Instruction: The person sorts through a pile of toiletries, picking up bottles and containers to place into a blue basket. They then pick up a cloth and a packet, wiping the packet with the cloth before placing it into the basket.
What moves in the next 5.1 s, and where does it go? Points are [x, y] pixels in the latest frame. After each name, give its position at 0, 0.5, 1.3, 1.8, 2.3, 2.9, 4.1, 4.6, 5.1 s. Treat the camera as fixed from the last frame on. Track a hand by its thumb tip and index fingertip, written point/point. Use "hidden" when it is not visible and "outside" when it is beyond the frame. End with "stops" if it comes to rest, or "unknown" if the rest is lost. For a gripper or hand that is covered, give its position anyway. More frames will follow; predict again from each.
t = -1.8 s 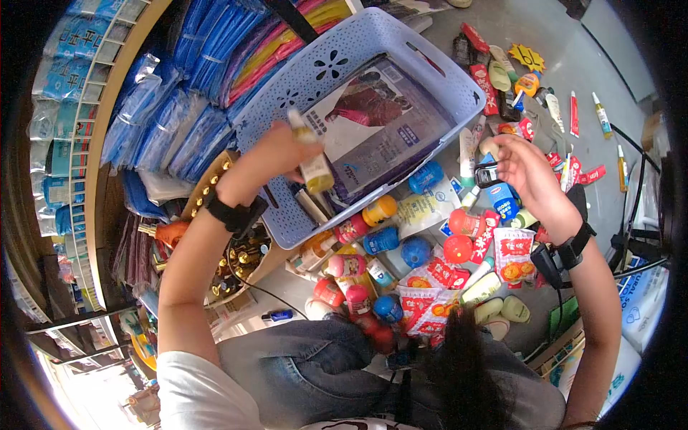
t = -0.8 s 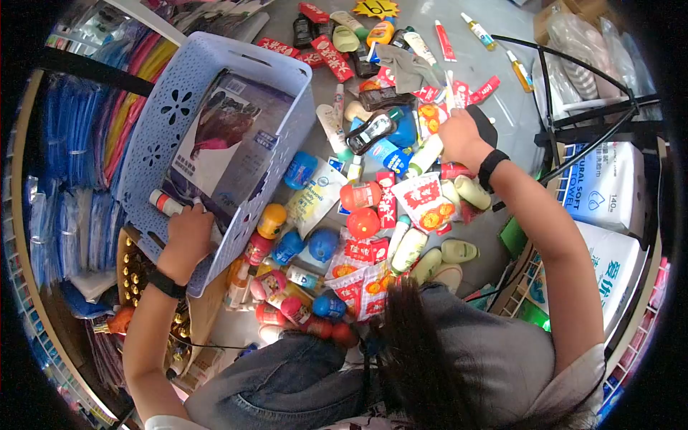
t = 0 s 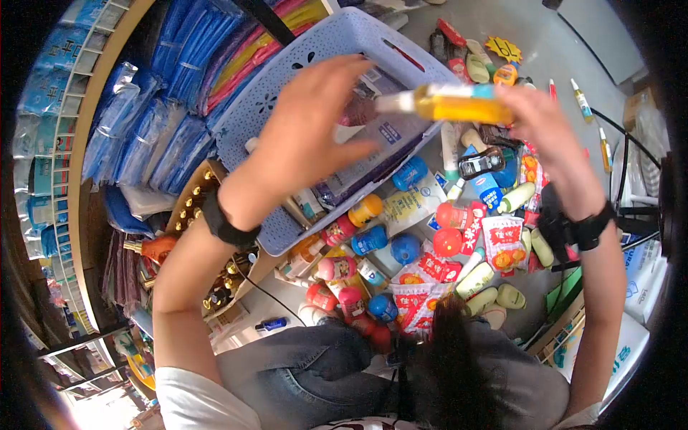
amber spray bottle with blue label: [451, 104] [293, 192] [286, 211] stops
amber spray bottle with white and teal label: [301, 258] [301, 258] [301, 258] [304, 251] [265, 163] stops
orange spray bottle with white and blue label: hidden hidden [304, 245] [304, 245] [304, 245] [304, 245] [312, 243] [318, 248] [306, 297]
left hand: [368, 130]/[375, 64] [286, 200]/[304, 183] [310, 297]/[314, 280] [304, 276]/[309, 257] [262, 140]/[254, 126] [280, 183]/[272, 171] [315, 261]/[314, 238] [309, 258]/[313, 247] [290, 318]/[302, 288]
right hand: [498, 85]/[493, 98] [492, 116]/[471, 133] [472, 161]/[459, 176] [464, 179]/[455, 193] [469, 183]/[457, 196] [464, 186]/[457, 199] [446, 222]/[440, 233] [449, 230]/[443, 241] [461, 221]/[456, 233]

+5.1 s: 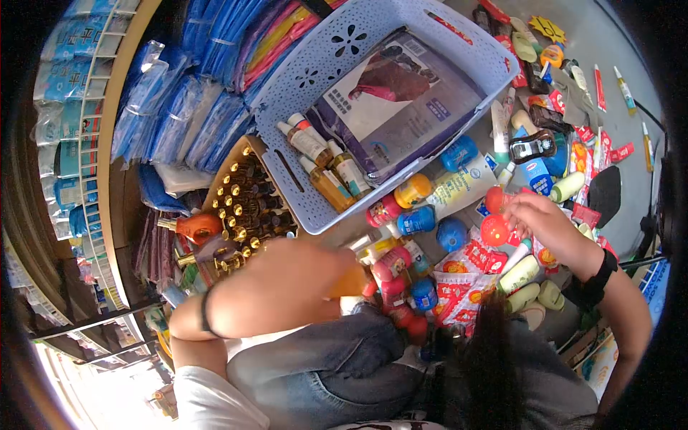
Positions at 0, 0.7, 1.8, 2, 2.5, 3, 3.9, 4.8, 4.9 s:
amber spray bottle with white and teal label: [306, 144] [306, 144] [306, 144] [306, 144] [306, 144] [306, 144] [302, 139] [317, 126] [317, 123]
orange spray bottle with white and blue label: [344, 282] [331, 198] [322, 192] stops
yellow spray bottle with teal label: [377, 249] [377, 249] [376, 250] [359, 250] [316, 162] [347, 180] [464, 80] stops
left hand: [325, 303]/[341, 271] [321, 198]/[338, 185] [365, 261]/[364, 247] [346, 271]/[342, 266] [284, 170]/[303, 134] [320, 184]/[352, 168] [325, 161]/[316, 140] [325, 160]/[327, 141] [326, 156]/[329, 139]
right hand: [514, 206]/[507, 220] [517, 206]/[510, 217] [506, 215]/[500, 225] [511, 217]/[506, 227] [517, 218]/[511, 227] [516, 214]/[509, 224] [516, 218]/[510, 227] [511, 222]/[506, 231] [510, 223]/[506, 232]

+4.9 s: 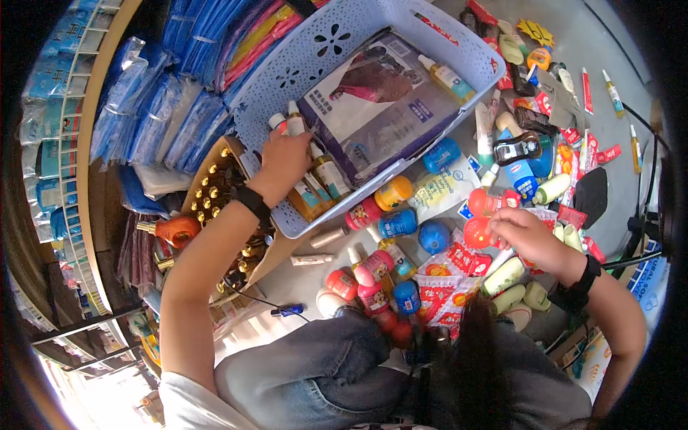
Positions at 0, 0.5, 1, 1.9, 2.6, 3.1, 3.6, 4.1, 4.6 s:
yellow spray bottle with teal label: [449, 81] [449, 81] [449, 81] [451, 98] [282, 141] [286, 143] [291, 146] [295, 152] [318, 176]
left hand: [305, 158]/[309, 140] [319, 141]/[314, 123] [308, 151]/[311, 131] [443, 89]/[447, 88] [259, 141]/[278, 128] [269, 147]/[285, 133] [278, 138]/[289, 130] [281, 146]/[298, 139] [297, 166]/[321, 162]
right hand: [494, 225]/[490, 235] [494, 224]/[489, 234] [497, 221]/[491, 229] [513, 211]/[509, 218] [515, 208]/[512, 215] [511, 221]/[506, 228] stops

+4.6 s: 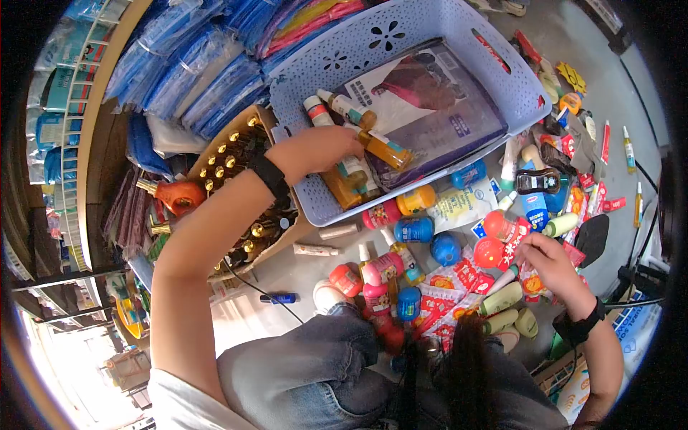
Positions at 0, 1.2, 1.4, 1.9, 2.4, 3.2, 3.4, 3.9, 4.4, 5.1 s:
orange spray bottle with white and blue label: [383, 148] [383, 148] [383, 148] [383, 148] [374, 142] [393, 152] [425, 136] [483, 96] stops
yellow spray bottle with teal label: [349, 167] [364, 187] [355, 170] [370, 163] [370, 163] [360, 182] [362, 171] [447, 127] [463, 128] [310, 134]
left hand: [330, 152]/[355, 153] [349, 182]/[373, 179] [328, 173]/[349, 171] [342, 204]/[356, 201] [328, 192]/[341, 190] [354, 163]/[364, 158] [345, 155]/[358, 149] [430, 101]/[442, 99] [463, 116]/[444, 89] [320, 116]/[312, 89]
right hand: [525, 250]/[519, 253] [536, 251]/[532, 257] [538, 238]/[533, 243] [422, 178]/[426, 180] [388, 166]/[401, 152] [406, 177]/[423, 168] [441, 156]/[453, 147] [503, 103]/[505, 103] stops

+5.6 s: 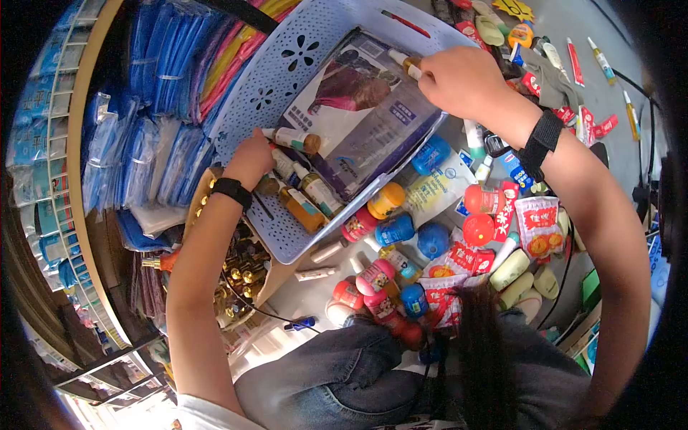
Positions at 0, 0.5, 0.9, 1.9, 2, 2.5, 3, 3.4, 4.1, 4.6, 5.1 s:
amber spray bottle with white and teal label: [294, 139] [294, 139] [294, 139] [300, 152] [302, 152] [294, 141] stops
yellow spray bottle with teal label: [268, 181] [279, 169] [273, 180] [266, 169] stops
golden spray bottle with white label: [358, 273] [358, 273] [358, 273] [358, 273] [358, 273] [358, 273] [358, 273] [358, 273] [361, 268] [320, 307] [307, 201]
left hand: [268, 162]/[255, 137] [285, 155]/[264, 134] [272, 153]/[262, 144] [289, 157]/[293, 146] [293, 161]/[292, 148] [286, 175]/[285, 162] [325, 294]/[314, 283] [357, 304]/[340, 285] [353, 272]/[358, 267] [286, 310]/[283, 294] [272, 182]/[282, 176]

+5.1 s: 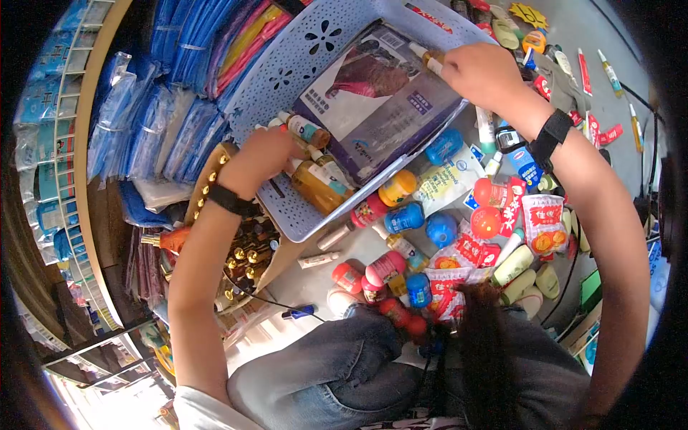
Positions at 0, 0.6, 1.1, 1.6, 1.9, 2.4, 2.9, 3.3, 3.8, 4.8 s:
amber spray bottle with white and teal label: [306, 130] [306, 130] [306, 130] [306, 130] [306, 130] [314, 119] [316, 118] [299, 89] [292, 97] [292, 97]
golden spray bottle with white label: [320, 182] [346, 180] [351, 176] [345, 173] [344, 172] [342, 164] [342, 164] [342, 164] [351, 171] [349, 48]
left hand: [287, 160]/[297, 155] [340, 166]/[355, 163] [358, 158]/[334, 127] [352, 153]/[330, 141] [347, 149]/[325, 147] [303, 122]/[303, 104] [306, 118]/[315, 107] [290, 96]/[288, 86] [335, 158]/[355, 148] [339, 62]/[336, 50]

